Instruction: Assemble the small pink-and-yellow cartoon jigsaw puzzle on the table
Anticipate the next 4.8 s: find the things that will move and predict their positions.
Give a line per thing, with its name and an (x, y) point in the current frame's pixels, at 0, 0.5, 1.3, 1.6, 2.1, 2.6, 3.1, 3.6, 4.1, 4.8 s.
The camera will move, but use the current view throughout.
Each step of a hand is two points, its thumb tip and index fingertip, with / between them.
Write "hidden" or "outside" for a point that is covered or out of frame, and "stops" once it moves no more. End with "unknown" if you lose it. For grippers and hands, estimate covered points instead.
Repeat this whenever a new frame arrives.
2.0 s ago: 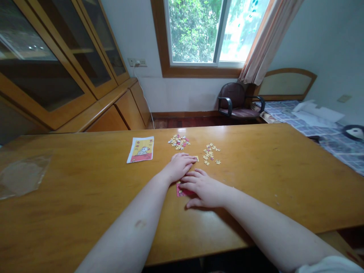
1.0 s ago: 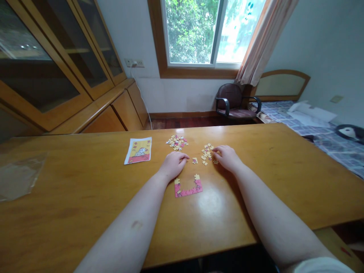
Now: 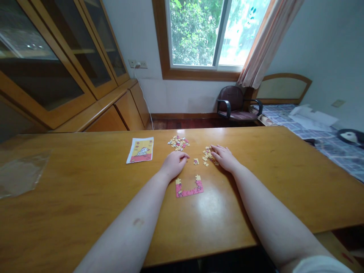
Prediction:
yellow jigsaw piece: (212, 147) (214, 151) (214, 153) (214, 152) (213, 149) (197, 163) stops
left hand: (185, 158)/(189, 159) (185, 158)/(189, 159) (185, 159)/(189, 159) (185, 159)/(189, 160) (187, 159)/(190, 160) (189, 166)/(196, 161) stops
right hand: (212, 153)/(210, 147) (215, 152)/(214, 152) (214, 154)/(214, 154) (214, 152)/(215, 154) (214, 150)/(212, 151) (200, 166)/(197, 166) (198, 167)/(196, 168) (198, 167)/(197, 168) (202, 168)/(197, 167) (204, 160)/(200, 158)

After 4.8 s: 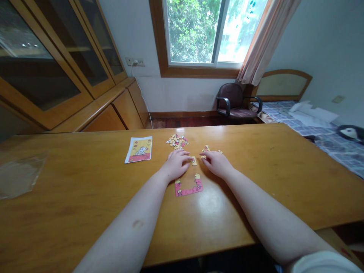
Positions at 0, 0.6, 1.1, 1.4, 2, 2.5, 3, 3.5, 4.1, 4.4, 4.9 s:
yellow jigsaw piece: (216, 162) (216, 162) (216, 162) (216, 162) (216, 162) (216, 162) (216, 162) (212, 159) (213, 161) (212, 161) (197, 171)
left hand: (189, 163)/(193, 160) (191, 168)/(196, 163) (190, 167)/(195, 163) (190, 166)/(195, 162) (187, 160)/(192, 159) (187, 160)/(191, 159) (187, 160)/(191, 159) (187, 160)/(191, 159) (187, 160)/(191, 159) (187, 160)/(191, 160) (196, 177)/(197, 156)
right hand: (203, 159)/(200, 156) (214, 151)/(212, 151) (218, 150)/(218, 152) (219, 150)/(218, 152) (218, 156)/(217, 158) (223, 151)/(219, 152) (225, 149)/(221, 149) (213, 159)/(209, 160) (213, 161)/(212, 162) (212, 160)/(212, 161) (202, 168)/(198, 169)

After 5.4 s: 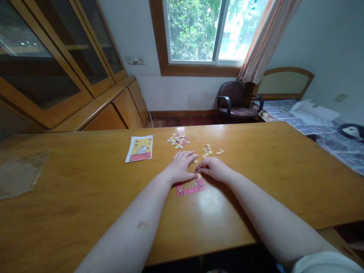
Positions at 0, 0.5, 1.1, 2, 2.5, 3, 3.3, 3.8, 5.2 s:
yellow jigsaw piece: (207, 161) (207, 161) (207, 161) (207, 160) (207, 159) (203, 160) (204, 161) (205, 164) (181, 161)
left hand: (197, 176)/(199, 156) (197, 176)/(199, 157) (197, 171)/(198, 157) (192, 162)/(194, 158) (192, 162)/(194, 158) (184, 153)/(187, 153) (183, 153)/(186, 152) (182, 153)/(185, 152) (177, 152)/(176, 156)
right hand: (199, 171)/(197, 171) (200, 171)/(197, 173) (213, 156)/(209, 156) (208, 158)/(208, 160) (209, 158)/(207, 158) (209, 160)/(201, 162) (207, 162)/(202, 163) (206, 165)/(206, 165) (186, 160)/(184, 159)

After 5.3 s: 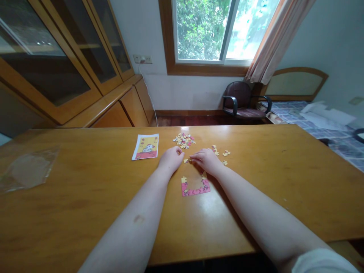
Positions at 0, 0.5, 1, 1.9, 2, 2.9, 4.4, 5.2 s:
right hand: (191, 160)/(189, 158) (189, 161)/(187, 160) (189, 161)/(188, 163) (188, 163)/(188, 163) (187, 163)/(187, 160) (223, 132)/(222, 136) (226, 143)/(223, 148) (226, 142)/(223, 148)

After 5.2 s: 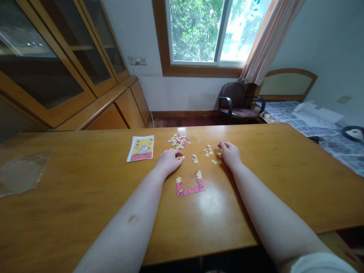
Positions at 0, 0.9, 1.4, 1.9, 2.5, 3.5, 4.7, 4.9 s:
yellow jigsaw piece: (207, 154) (207, 153) (208, 154) (206, 155) (196, 162) stops
left hand: (182, 159)/(182, 157) (182, 157)/(182, 157) (182, 156)/(183, 157) (188, 157)/(189, 158) (194, 160)/(193, 163) (191, 164)/(195, 160) stops
right hand: (221, 142)/(218, 147) (212, 155)/(205, 155) (210, 155)/(208, 155) (207, 155)/(206, 156) (199, 164)/(198, 163) (199, 166)/(196, 167) stops

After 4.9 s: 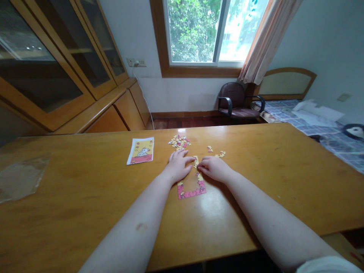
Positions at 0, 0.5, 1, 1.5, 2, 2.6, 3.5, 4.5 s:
yellow jigsaw piece: hidden hidden (215, 156) (215, 156) (210, 157) (208, 158) (200, 168) (199, 171)
right hand: (199, 168)/(197, 170) (199, 169)/(198, 170) (230, 150)/(227, 149) (219, 155)/(218, 155) (212, 158)/(208, 159) (212, 159)/(208, 157) (203, 169)/(199, 167) (201, 171)/(200, 170)

